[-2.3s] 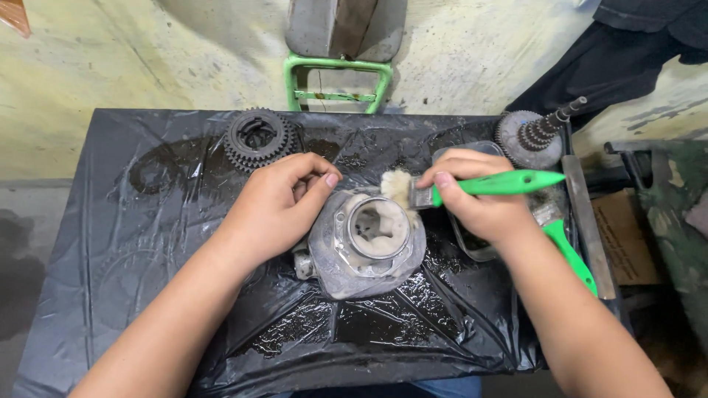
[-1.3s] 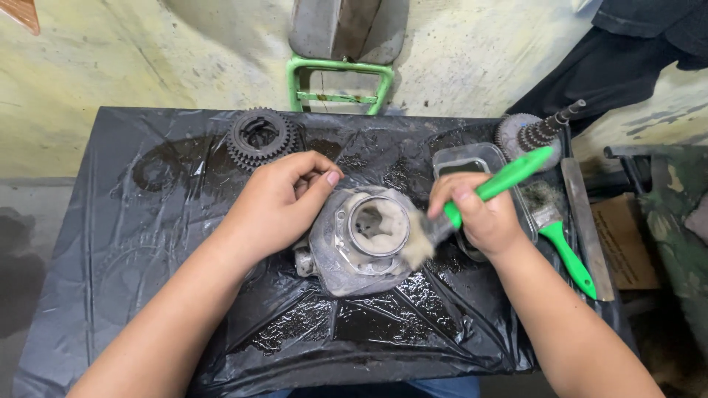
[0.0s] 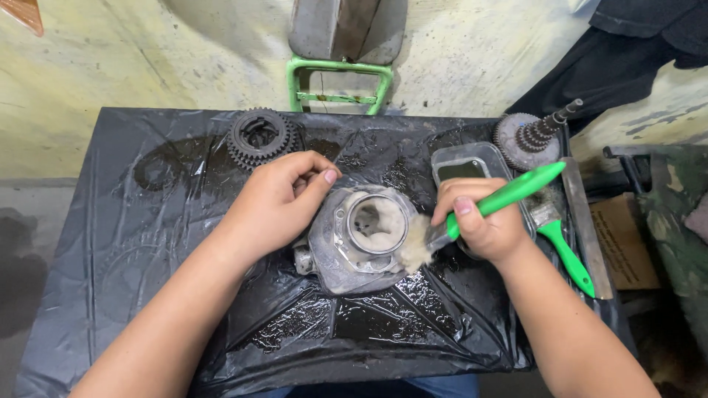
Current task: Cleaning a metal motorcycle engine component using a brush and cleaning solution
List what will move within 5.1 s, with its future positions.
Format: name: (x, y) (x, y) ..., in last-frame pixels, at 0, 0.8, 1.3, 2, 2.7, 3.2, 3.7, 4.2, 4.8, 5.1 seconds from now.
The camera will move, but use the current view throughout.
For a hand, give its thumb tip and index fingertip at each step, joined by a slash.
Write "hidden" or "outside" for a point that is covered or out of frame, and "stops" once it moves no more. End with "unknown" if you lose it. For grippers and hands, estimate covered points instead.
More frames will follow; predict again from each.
green-handled brush with pale bristles: (478, 211) (491, 255) (490, 247) (492, 241) (497, 240) (491, 230) (480, 253) (471, 249) (491, 225) (488, 206)
right hand: (456, 197)/(438, 228) (441, 236)/(447, 238) (448, 224)/(455, 241) (452, 220)/(455, 232) (455, 223)/(451, 229) (450, 212)/(446, 218) (439, 240)/(434, 244) (428, 244)/(418, 252) (454, 210)/(437, 228) (459, 196)/(441, 216)

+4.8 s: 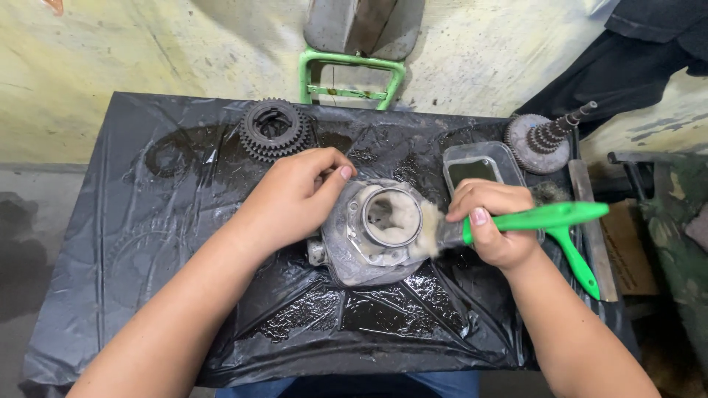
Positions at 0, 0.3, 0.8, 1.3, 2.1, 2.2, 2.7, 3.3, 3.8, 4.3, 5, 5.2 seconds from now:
green-handled brush with pale bristles: (507, 222) (503, 204) (509, 208) (503, 226) (503, 210) (507, 219) (509, 231) (507, 211) (510, 211) (514, 229) (495, 257) (500, 214)
right hand: (470, 206)/(450, 224) (475, 193)/(454, 212) (473, 196)/(453, 211) (463, 214)/(446, 233) (469, 197)/(450, 209) (466, 202)/(449, 215) (466, 210)/(447, 226) (474, 192)/(454, 215) (472, 191)/(456, 208) (474, 204)/(454, 222) (456, 238)/(434, 253) (472, 190)/(445, 212)

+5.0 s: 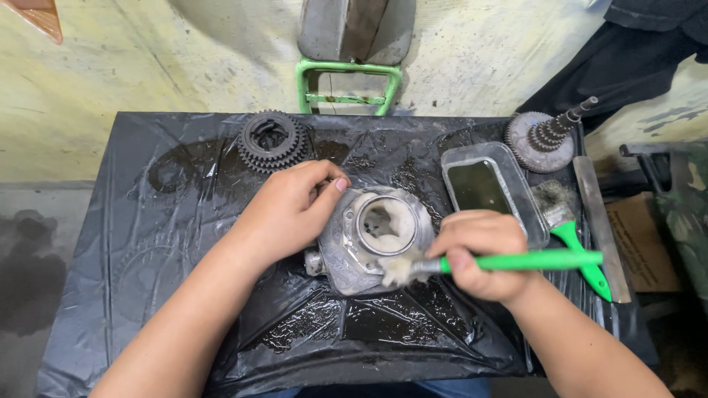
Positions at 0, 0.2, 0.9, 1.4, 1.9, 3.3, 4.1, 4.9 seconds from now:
green-handled brush with pale bristles: (490, 263) (496, 217) (503, 191) (508, 215) (508, 228) (507, 223) (497, 253) (488, 204)
right hand: (448, 246)/(430, 260) (466, 194)/(441, 217) (480, 174)/(454, 177) (465, 197)/(460, 213) (466, 208)/(462, 221) (466, 205)/(457, 227) (450, 236)/(444, 255) (452, 181)/(448, 198)

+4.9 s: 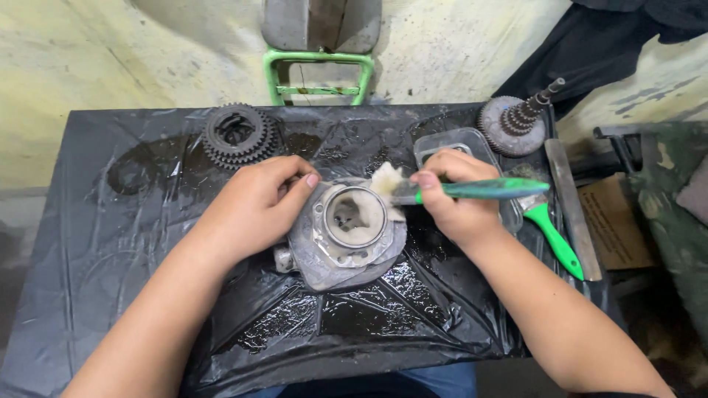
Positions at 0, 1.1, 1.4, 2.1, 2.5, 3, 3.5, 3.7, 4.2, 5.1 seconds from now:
green-handled brush with pale bristles: (458, 191) (468, 207) (479, 202) (454, 252) (446, 266) (487, 243) (493, 231) (466, 232) (464, 221) (473, 223)
left hand: (312, 180)/(318, 180) (310, 178)/(315, 181) (311, 181)/(316, 184) (311, 181)/(316, 184) (310, 182)/(316, 183) (311, 183)/(317, 183) (313, 184)/(319, 184) (315, 185)/(320, 184) (313, 181)/(318, 183) (295, 237)/(292, 197)
right hand: (421, 169)/(420, 187) (429, 182)/(421, 197) (444, 186)/(430, 206) (407, 262)/(402, 263) (399, 285)/(391, 268) (480, 250)/(431, 232) (458, 217)/(437, 231) (427, 215)/(420, 231) (428, 197)/(424, 216) (432, 211)/(425, 231)

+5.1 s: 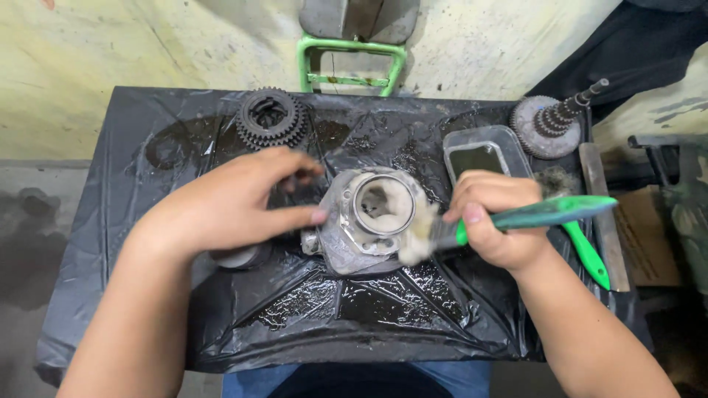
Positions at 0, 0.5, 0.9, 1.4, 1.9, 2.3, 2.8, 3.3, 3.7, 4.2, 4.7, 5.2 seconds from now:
green-handled brush with pale bristles: (503, 219) (507, 214) (509, 217) (498, 218) (499, 221) (500, 219) (526, 190) (501, 231) (485, 246) (492, 227) (496, 215) (493, 214)
grey metal engine cylinder block: (372, 219) (369, 221) (375, 233) (384, 244) (384, 244) (383, 242) (378, 210) (378, 210) (375, 208) (374, 210) (373, 208) (369, 217)
left hand: (322, 221)/(320, 182) (305, 274)/(295, 238) (331, 321)/(309, 294) (386, 361)/(396, 341) outside/(449, 391) (496, 381)/(463, 364) (527, 335)/(498, 322) (358, 122)/(344, 137) (350, 127)/(362, 143) (358, 126)/(389, 144) (362, 126)/(394, 149) (354, 133)/(374, 140)
right hand: (462, 204)/(451, 224) (463, 195)/(453, 208) (466, 198)/(452, 202) (453, 199)/(446, 203) (454, 203)/(447, 203) (457, 201)/(448, 201) (492, 164)/(475, 178) (457, 215)/(448, 227) (444, 220)/(447, 240) (451, 209)/(445, 233) (458, 193)/(450, 217) (457, 190)/(451, 206)

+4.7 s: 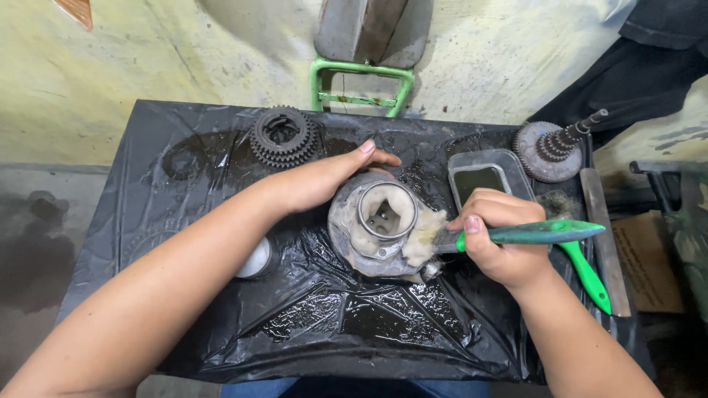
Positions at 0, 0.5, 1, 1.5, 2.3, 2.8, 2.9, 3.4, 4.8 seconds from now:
green-handled brush with pale bristles: (502, 235) (500, 235) (502, 233) (498, 237) (503, 241) (505, 230) (499, 232) (499, 244) (475, 293)
left hand: (375, 146)/(404, 168) (369, 152)/(386, 158) (373, 258)/(402, 188) (378, 251)/(405, 176) (381, 252)/(407, 191) (378, 251)/(396, 192) (377, 250)/(391, 192) (382, 251)/(407, 183) (398, 253)/(411, 195)
right hand: (466, 213)/(458, 236) (466, 210)/(459, 225) (465, 207)/(458, 224) (461, 213)/(456, 225) (462, 226)/(457, 238) (463, 209)/(457, 222) (460, 207)/(458, 220) (459, 220)/(457, 234) (446, 269)/(438, 265)

